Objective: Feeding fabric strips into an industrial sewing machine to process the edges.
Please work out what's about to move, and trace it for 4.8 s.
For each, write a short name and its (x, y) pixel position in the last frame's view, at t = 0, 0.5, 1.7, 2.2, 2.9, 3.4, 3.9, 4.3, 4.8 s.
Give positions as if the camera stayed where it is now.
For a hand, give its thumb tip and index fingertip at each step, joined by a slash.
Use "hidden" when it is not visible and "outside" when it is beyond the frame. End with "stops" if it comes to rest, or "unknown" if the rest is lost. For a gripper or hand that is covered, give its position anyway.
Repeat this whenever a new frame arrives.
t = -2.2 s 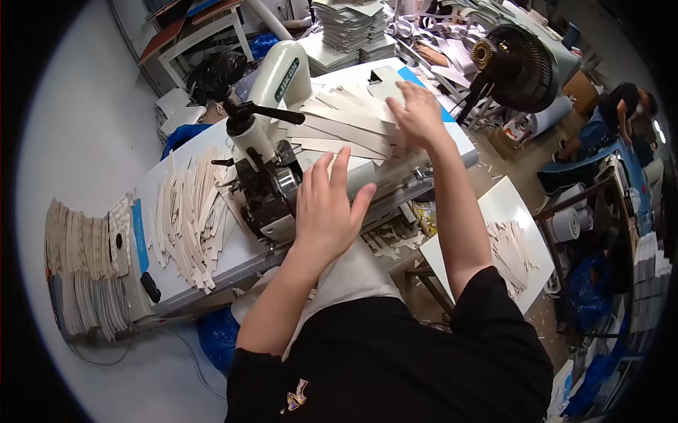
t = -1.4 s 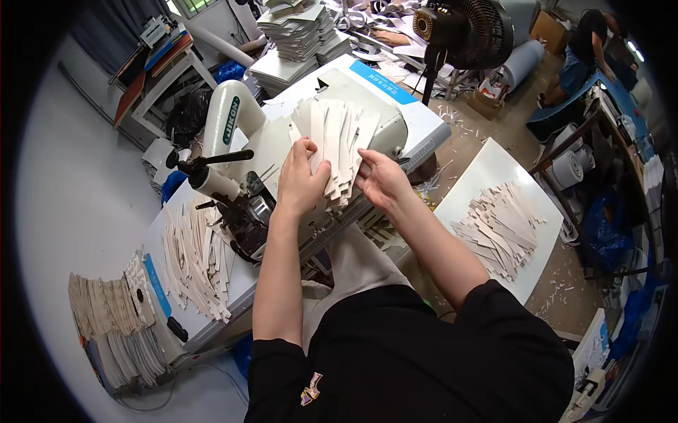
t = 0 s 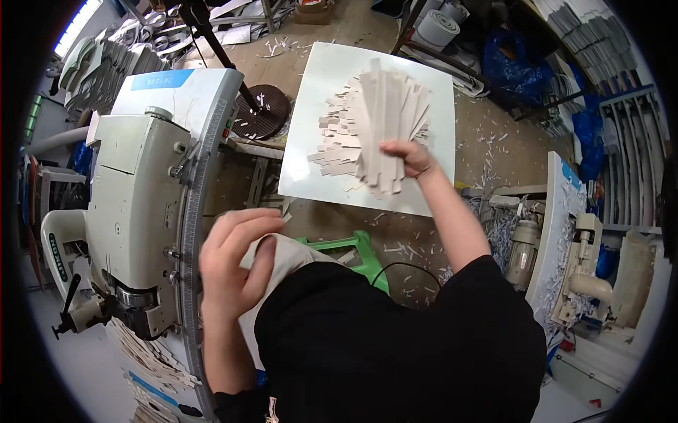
bundle of beige fabric strips: (388, 125) (386, 121) (361, 130) stops
beige fabric strip: hidden hidden (151, 317) (151, 317) (151, 317) (151, 317) (149, 334) (148, 353) (156, 349)
left hand: (268, 238)/(274, 223) (192, 348)/(174, 317) (231, 373)/(228, 369) (335, 322)/(339, 318) (265, 362)/(266, 360) (158, 337)/(155, 331) (154, 332)/(150, 328) (153, 352)/(147, 344) (157, 338)/(148, 331)
right hand: (383, 146)/(366, 142) (384, 95)/(399, 89) (309, 270)/(310, 267) (262, 218)/(264, 223) (286, 216)/(287, 219) (240, 237)/(236, 232) (213, 262)/(217, 263) (183, 239)/(189, 263) (181, 242)/(192, 263)

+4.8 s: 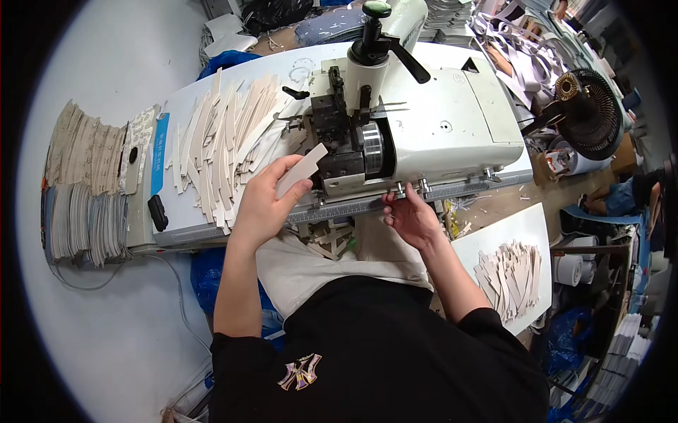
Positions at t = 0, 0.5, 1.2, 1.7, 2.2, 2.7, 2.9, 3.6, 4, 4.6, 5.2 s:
beige fabric strip: (286, 182) (288, 183) (289, 167) (292, 166) (297, 163) (293, 152) (306, 146) (424, 216) (339, 211) (406, 169) (458, 135)
left hand: (309, 183)/(301, 163) (312, 184)/(305, 161) (315, 169)/(306, 149) (319, 169)/(311, 150) (323, 166)/(315, 145) (324, 158)/(317, 136) (331, 155)/(326, 132) (380, 216)/(395, 227) (328, 199)/(370, 217) (318, 160)/(312, 135) (339, 165)/(334, 146)
right hand: (408, 181)/(389, 197) (404, 184)/(385, 199) (401, 183)/(385, 196) (402, 185)/(384, 198) (399, 186)/(383, 196) (388, 196)/(389, 185) (386, 147)/(395, 131) (427, 246)/(434, 237) (374, 254)/(371, 225) (389, 147)/(396, 137) (490, 149)/(491, 154)

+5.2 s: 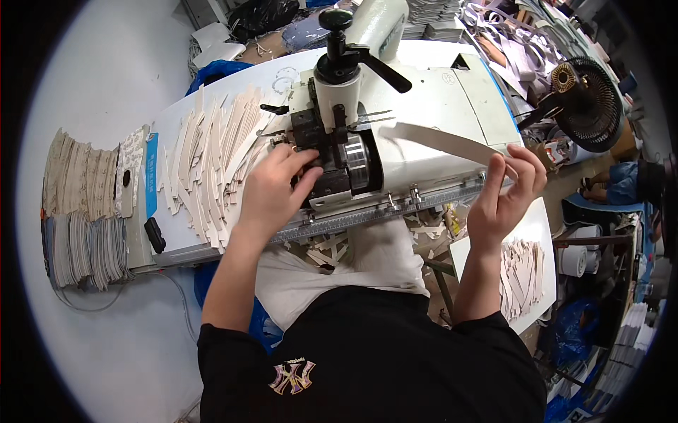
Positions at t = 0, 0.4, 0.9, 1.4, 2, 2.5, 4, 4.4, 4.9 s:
beige fabric strip: (450, 143) (350, 197) (476, 156) (443, 88) (460, 107) stops
beige fabric strip: hidden hidden hidden (253, 153) (249, 161) (221, 172) (300, 222) (282, 199) (282, 170)
left hand: (327, 180)/(321, 160) (354, 221)/(374, 219) (352, 248)/(354, 250) (273, 171)/(265, 160) (241, 191)/(232, 181) (230, 199)/(238, 189) (319, 235)/(310, 209) (305, 207)/(295, 183) (303, 174)/(297, 151)
right hand: (484, 156)/(486, 161) (378, 290)/(380, 262) (472, 138)/(444, 123) (443, 96)/(453, 75) (384, 225)/(375, 233) (403, 195)/(383, 208) (398, 203)/(384, 213) (406, 193)/(381, 208) (385, 206)/(381, 201)

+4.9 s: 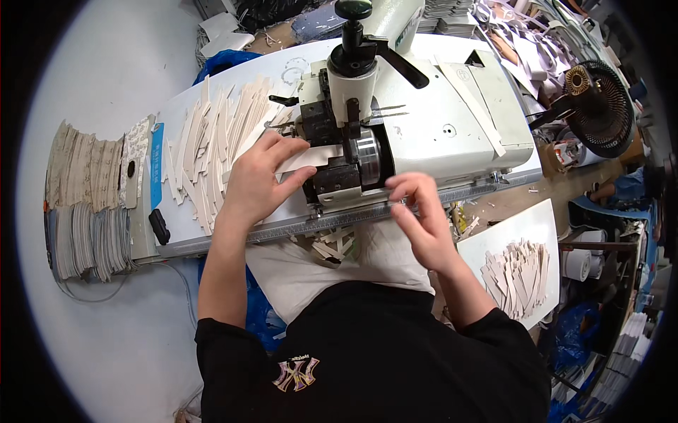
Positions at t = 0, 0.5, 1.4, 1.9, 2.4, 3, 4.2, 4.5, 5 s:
beige fabric strip: (288, 164) (409, 141) (362, 240) (376, 256) (323, 238) (370, 216) (374, 255) (411, 219) (483, 108)
left hand: (310, 168)/(304, 144) (329, 156)/(324, 139) (367, 218)/(390, 220) (366, 257)/(389, 269) (317, 214)/(339, 219) (359, 185)/(366, 200) (370, 257)/(365, 249) (379, 256)/(375, 246) (271, 181)/(268, 180)
right hand: (394, 204)/(390, 199) (434, 130)/(445, 128) (370, 292)/(381, 281) (391, 211)/(392, 211) (408, 196)/(406, 199) (401, 233)/(401, 224) (471, 198)/(456, 196) (423, 211)/(410, 206) (462, 73)/(471, 72)

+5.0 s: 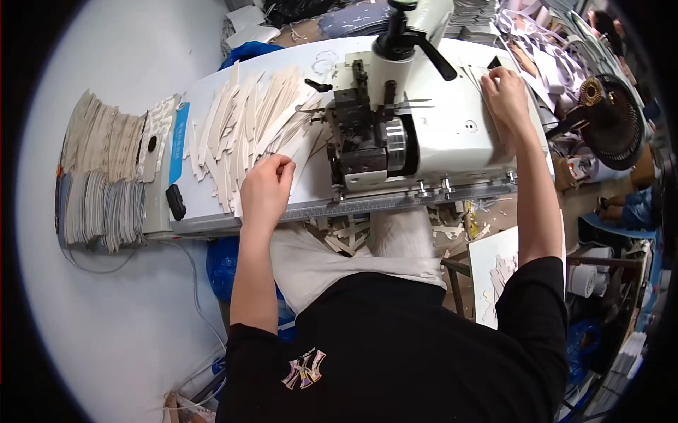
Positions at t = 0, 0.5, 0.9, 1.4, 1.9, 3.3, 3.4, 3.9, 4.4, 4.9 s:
beige fabric strip: (498, 111) (488, 101) (499, 108) (499, 108) (499, 108) hidden hidden hidden hidden hidden
beige fabric strip: hidden (294, 142) (292, 149) (344, 158) (332, 127) (493, 95) (493, 95) (493, 95) (493, 95) hidden
beige fabric strip: hidden hidden hidden hidden hidden (274, 123) (272, 129) (301, 145) (344, 135) (432, 122)
left hand: (293, 166)/(290, 166) (299, 157)/(290, 151) (272, 173)/(273, 168) (349, 178)/(342, 155) (346, 151)/(342, 129) (290, 156)/(284, 148) (287, 160)/(280, 153) (301, 141)/(298, 133) (355, 152)/(349, 131) (359, 149)/(353, 130)
right hand: (479, 77)/(488, 77) (477, 102)/(485, 89) (419, 137)/(422, 124) (395, 159)/(394, 163) (399, 137)/(406, 131) (468, 120)/(479, 108) (456, 125)/(464, 112) (416, 136)/(419, 123) (395, 136)/(403, 130) (492, 130)/(494, 134)

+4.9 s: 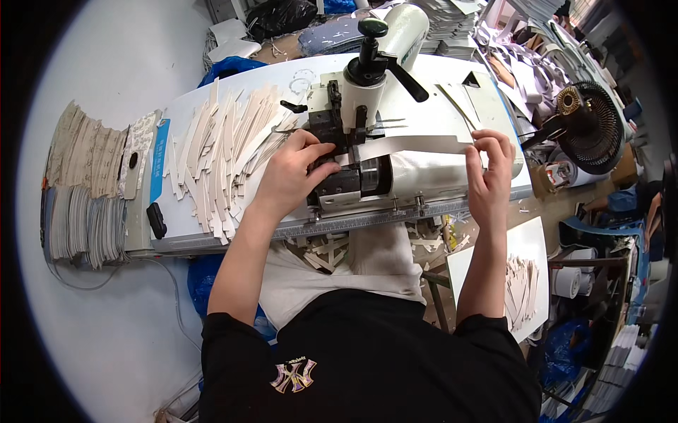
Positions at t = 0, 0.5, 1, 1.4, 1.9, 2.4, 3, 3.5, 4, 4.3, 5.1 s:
beige fabric strip: (408, 144) (477, 125) (472, 113) (482, 125) (482, 125) hidden hidden hidden hidden hidden hidden
beige fabric strip: hidden hidden (247, 129) (236, 145) (311, 157) (404, 145) (489, 128) (477, 125) (477, 125) (477, 125) hidden
beige fabric strip: hidden hidden hidden hidden hidden hidden (274, 153) (256, 162) (293, 168) (303, 166) (483, 118)
left hand: (338, 168)/(332, 149) (271, 151)/(267, 145) (267, 141)/(260, 135) (241, 146)/(243, 137) (322, 172)/(314, 149) (337, 167)/(331, 148) (278, 180)/(270, 169) (256, 176)/(246, 167) (322, 176)/(314, 147) (325, 173)/(321, 152) (266, 164)/(259, 155)
right hand: (469, 148)/(471, 152) (511, 154)/(513, 159) (462, 140)/(472, 120) (436, 146)/(445, 124) (370, 161)/(379, 150) (451, 143)/(453, 148) (511, 150)/(521, 152) (440, 151)/(448, 137) (381, 163)/(387, 146) (378, 159)/(384, 144) (517, 138)/(518, 138)

